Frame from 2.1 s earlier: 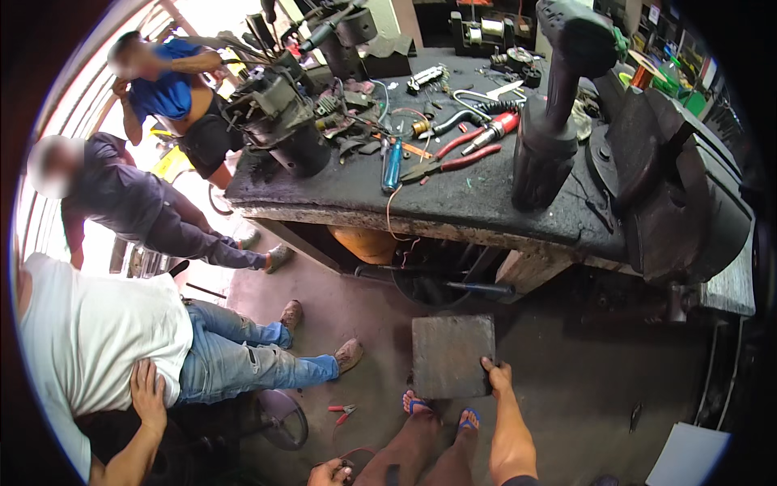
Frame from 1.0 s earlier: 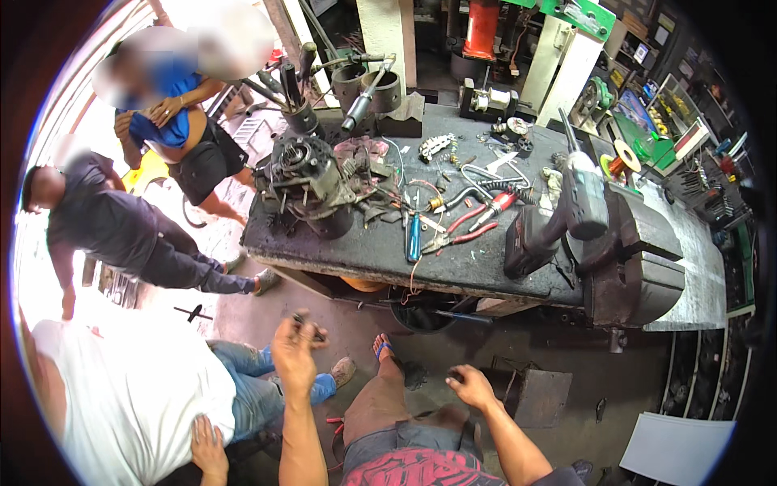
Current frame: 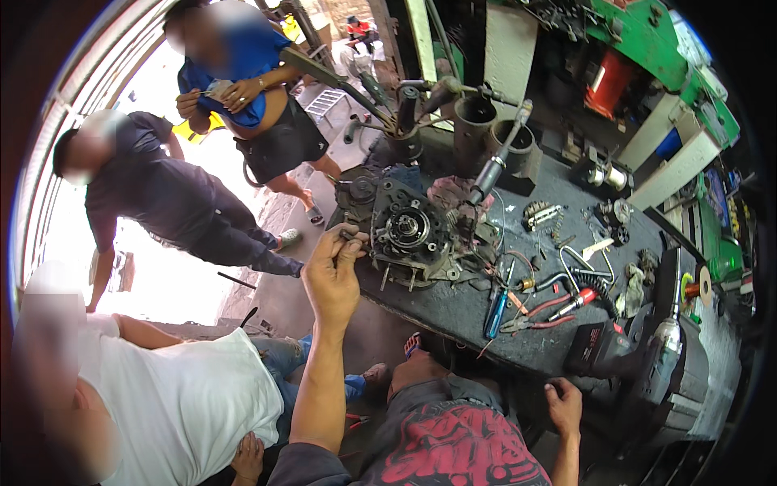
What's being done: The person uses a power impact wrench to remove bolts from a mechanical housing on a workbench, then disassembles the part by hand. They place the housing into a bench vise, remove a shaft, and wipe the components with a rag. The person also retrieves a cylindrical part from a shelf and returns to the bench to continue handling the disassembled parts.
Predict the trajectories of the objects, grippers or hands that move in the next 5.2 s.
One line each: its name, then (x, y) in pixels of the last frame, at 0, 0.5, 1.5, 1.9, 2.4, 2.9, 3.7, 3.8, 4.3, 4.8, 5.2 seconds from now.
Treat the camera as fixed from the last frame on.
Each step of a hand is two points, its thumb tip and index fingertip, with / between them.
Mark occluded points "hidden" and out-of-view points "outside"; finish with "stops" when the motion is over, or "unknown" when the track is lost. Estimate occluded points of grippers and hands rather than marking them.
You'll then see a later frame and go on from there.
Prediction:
claw hammer with blue handle: hidden hidden (496, 422) (540, 344) (482, 259) (496, 247) (550, 290) (553, 308) stops
cordless impact wrench: (643, 352) (643, 352) (643, 352) (643, 352) (643, 352) (643, 352) (643, 352) (643, 352) (649, 353) (698, 322) (612, 289)
small dark screwdriver bit: (352, 236) (340, 242) (418, 269) (436, 259) (433, 256) (437, 260) (407, 261) (405, 262) (406, 260) (437, 260) (452, 259)
left hand: (354, 240)/(352, 227) (338, 241)/(337, 227) (417, 266)/(409, 256) (441, 265)/(435, 254) (444, 263)/(437, 254) (441, 266)/(435, 259) (422, 266)/(414, 257) (420, 266)/(413, 259) (419, 264)/(412, 256) (443, 266)/(434, 257) (453, 270)/(446, 256)
right hand: (549, 387)/(551, 383) (498, 397)/(506, 390) (501, 454)/(506, 451) (519, 377)/(523, 363) (488, 292)/(513, 273) (488, 299)/(503, 266) (540, 310)/(548, 297) (551, 354)/(556, 348) (628, 347)/(638, 337) (664, 338)/(672, 312) (605, 364)/(613, 317)

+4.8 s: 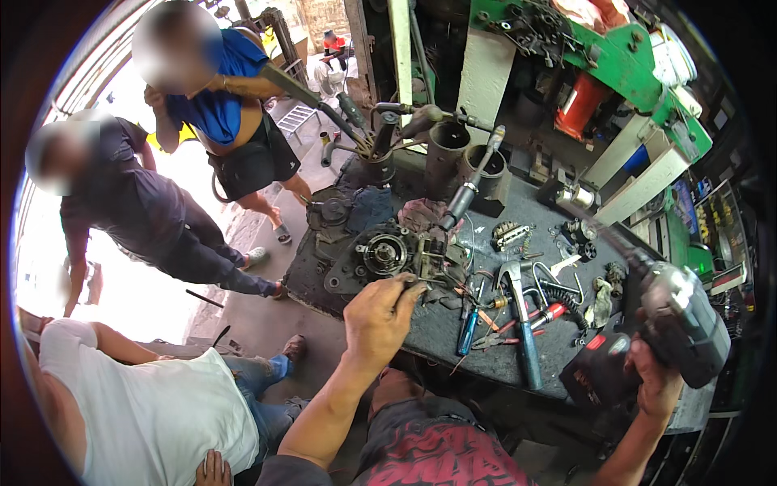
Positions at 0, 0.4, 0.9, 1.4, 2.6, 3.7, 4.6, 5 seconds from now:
cordless impact wrench: (668, 328) (543, 310) (540, 292) (550, 273) (502, 230) (606, 249) (556, 229) (499, 245)
small dark screwdriver bit: (413, 283) (427, 282) (433, 285) (428, 282) (432, 285) (453, 306) (423, 295) (420, 285)
left hand: (418, 289)/(409, 280) (428, 292)/(421, 279) (433, 295)/(424, 278) (432, 297)/(425, 275) (436, 296)/(427, 271) (404, 306)/(377, 254) (374, 312)/(337, 261) (431, 295)/(433, 272)
right hand: (635, 345)/(642, 321) (581, 373)/(586, 331) (594, 353)/(590, 329) (603, 342)/(595, 323) (604, 305)/(588, 264) (635, 341)/(616, 303) (615, 318)/(606, 294) (597, 325)/(583, 284)

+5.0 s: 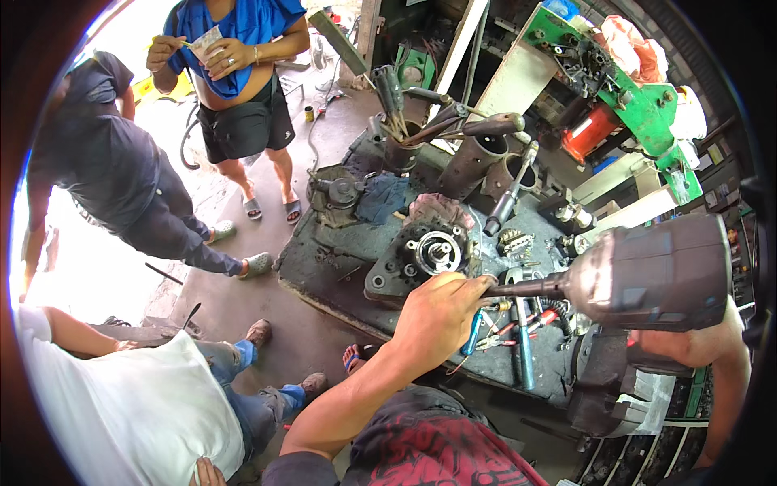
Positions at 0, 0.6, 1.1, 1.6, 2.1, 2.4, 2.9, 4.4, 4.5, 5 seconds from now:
cordless impact wrench: (646, 282) (586, 194) (570, 181) (570, 179) (578, 210) (560, 139) (569, 142) (588, 136) (593, 139) (598, 130)
small dark screwdriver bit: (483, 292) (402, 259) (397, 257) (395, 257) (387, 252) (395, 233) (404, 228) (419, 228) stops
left hand: (481, 300)/(489, 278) (394, 261)/(413, 243) (391, 265)/(410, 243) (388, 261)/(405, 244) (405, 313)/(372, 240) (440, 320)/(399, 241) (438, 317)/(406, 240) (437, 323)/(404, 232) stops
right hand: (641, 336)/(635, 305) (590, 277)/(575, 233) (577, 265)/(558, 226) (582, 252)/(565, 217) (575, 222)/(556, 194) (573, 206)/(557, 185) (582, 190)/(567, 175) (597, 210)/(586, 196) (598, 212)/(587, 197) (601, 214)/(592, 201)

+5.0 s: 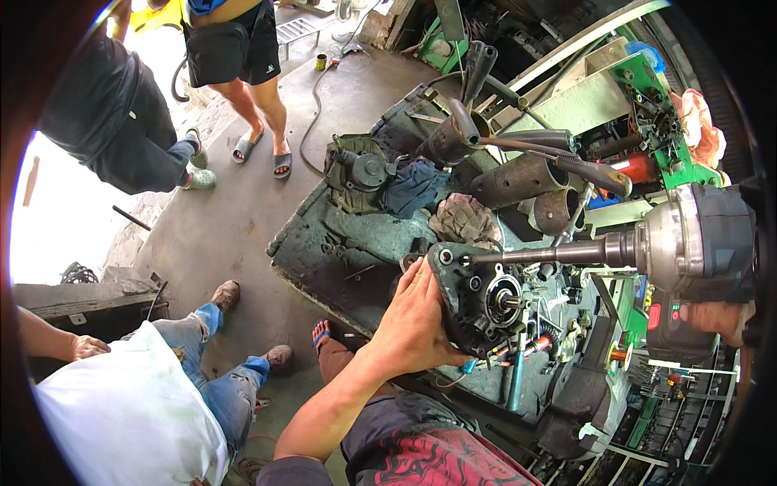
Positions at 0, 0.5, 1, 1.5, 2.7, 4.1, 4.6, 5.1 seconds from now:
cordless impact wrench: (698, 249) (700, 261) (716, 314) (694, 304) (689, 279) (696, 269) (692, 345) (605, 412)
dark metal alternator housing: (477, 299) (471, 302) (471, 302) (471, 302) (460, 295) (452, 299) (421, 277) (421, 277)
small dark screwdriver bit: (483, 259) (483, 260) (550, 292) (564, 289) (542, 275) (539, 269) (564, 266) (589, 342)
left hand: (464, 356)/(454, 254) (442, 328)/(414, 228) (522, 291)/(546, 277) (523, 272)/(542, 265) (436, 353)/(443, 255) (435, 344)/(448, 281) (448, 304)/(402, 202) (580, 340)/(594, 337)
right hand: (671, 325)/(665, 304) (667, 321)/(662, 299) (681, 340)/(676, 320) (667, 348)/(664, 328) (663, 345)/(659, 309) (676, 339)/(670, 309) (648, 375)/(656, 345) (569, 412)/(586, 384)

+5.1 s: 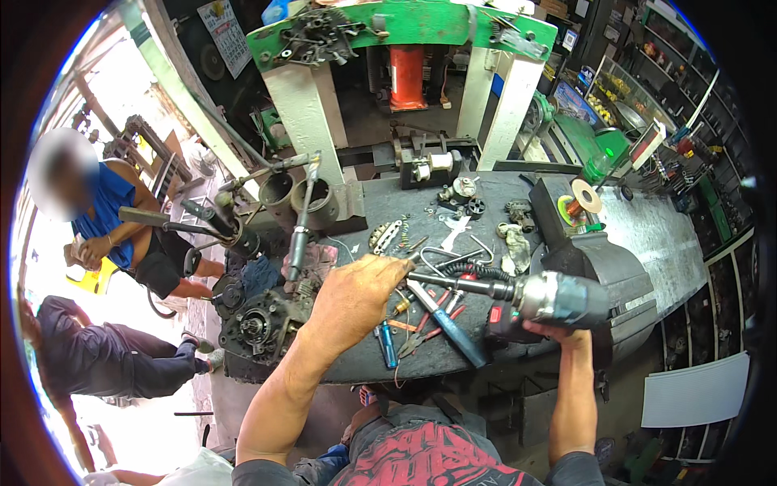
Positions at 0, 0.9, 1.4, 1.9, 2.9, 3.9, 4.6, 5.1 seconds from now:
cordless impact wrench: (559, 304) (526, 285) (532, 283) (538, 282) stops
dark metal alternator housing: (265, 326) (265, 326) (265, 326) (265, 326) (280, 329) (268, 329) stops
left hand: (387, 284)/(404, 265) (554, 215)/(550, 201) (583, 238)/(579, 230) (230, 329)/(217, 312) (240, 332)/(232, 322) (258, 348)/(249, 347) (255, 376)/(243, 365) (273, 364)/(251, 347)
right hand: (531, 331)/(539, 280) (495, 322)/(493, 287) (528, 319)/(544, 289) (373, 357)/(371, 347) (283, 291)/(292, 281) (294, 421)/(280, 412) (293, 415)/(274, 399) (278, 371)/(274, 356)

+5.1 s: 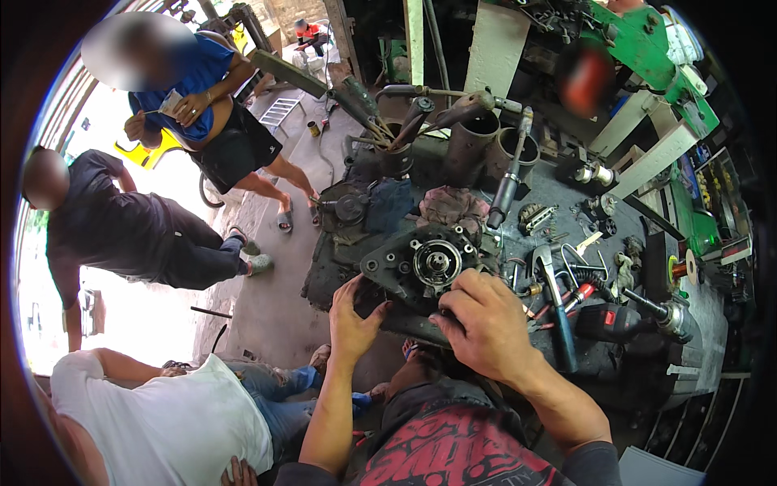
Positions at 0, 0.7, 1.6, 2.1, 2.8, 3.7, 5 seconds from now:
dark metal alternator housing: (427, 265) (427, 265) (426, 273) (415, 267) (587, 400) (657, 406) (431, 264)
left hand: (387, 304)/(364, 276) (315, 312)/(301, 295) (403, 312)/(399, 256) (378, 301)/(378, 261) (557, 415)/(549, 359) (635, 415)/(629, 363) (413, 307)/(405, 253)
right hand: (440, 323)/(448, 305) (368, 368)/(362, 355) (430, 329)/(472, 255) (419, 318)/(463, 251) (542, 411)/(551, 384) (625, 416)/(624, 395) (438, 319)/(483, 256)

